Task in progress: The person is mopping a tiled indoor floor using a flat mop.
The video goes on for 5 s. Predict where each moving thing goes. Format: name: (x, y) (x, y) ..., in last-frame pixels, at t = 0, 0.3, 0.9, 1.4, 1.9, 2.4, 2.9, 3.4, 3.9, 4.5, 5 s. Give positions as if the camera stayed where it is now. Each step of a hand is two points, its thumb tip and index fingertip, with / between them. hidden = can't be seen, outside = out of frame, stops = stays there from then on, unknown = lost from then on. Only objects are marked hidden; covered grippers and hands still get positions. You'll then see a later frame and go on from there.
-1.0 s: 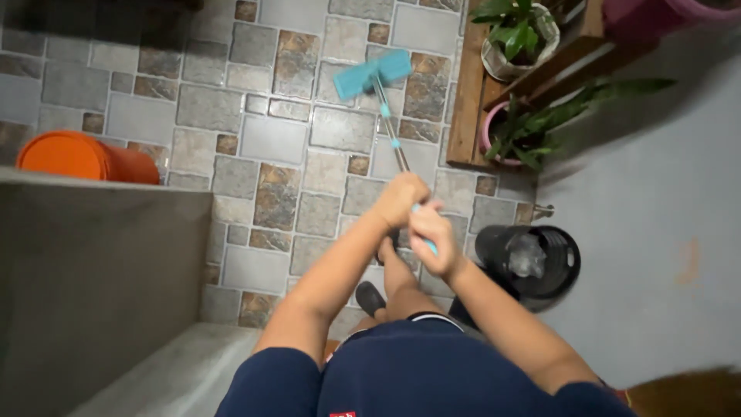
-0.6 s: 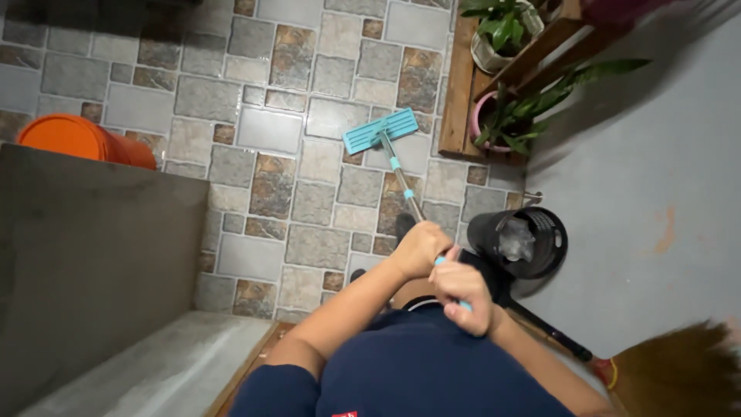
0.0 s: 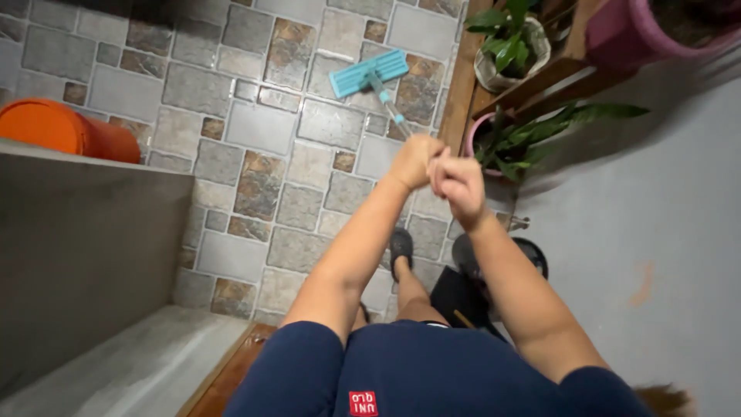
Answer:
turquoise flat mop with metal handle: (384, 97) (408, 87) (425, 60) (417, 148) (350, 302) (311, 201) (331, 177) (369, 111) (397, 103) (333, 193) (181, 392)
left hand: (450, 155)/(438, 160) (477, 156)/(463, 162) (471, 143)/(458, 144) (479, 214)/(467, 215) (473, 348)/(455, 350) (410, 271)/(400, 270) (414, 238)/(401, 239) (420, 190)/(413, 190) (459, 193)/(449, 190) (398, 258)/(389, 259) (286, 405)/(279, 410)
right hand: (443, 187)/(446, 192) (488, 179)/(485, 187) (483, 154)/(480, 160) (491, 260)/(493, 261) outside (415, 332)/(416, 324) (401, 294)/(402, 288) (407, 226)/(403, 212) (457, 218)/(460, 220) (383, 328)/(392, 317) outside

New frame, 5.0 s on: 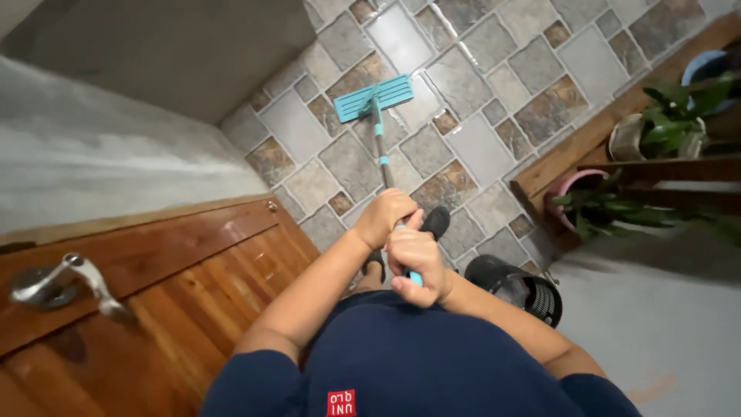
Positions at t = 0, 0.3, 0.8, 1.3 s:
turquoise flat mop with metal handle: (379, 130) (336, 129) (310, 94) (262, 179)
left hand: (418, 220)/(406, 220) (393, 215)/(382, 220) (391, 167)/(384, 166) (375, 246)/(366, 247)
right hand: (395, 285)/(406, 273) (370, 285)/(379, 276) (377, 207)/(385, 203) (366, 296)/(373, 291)

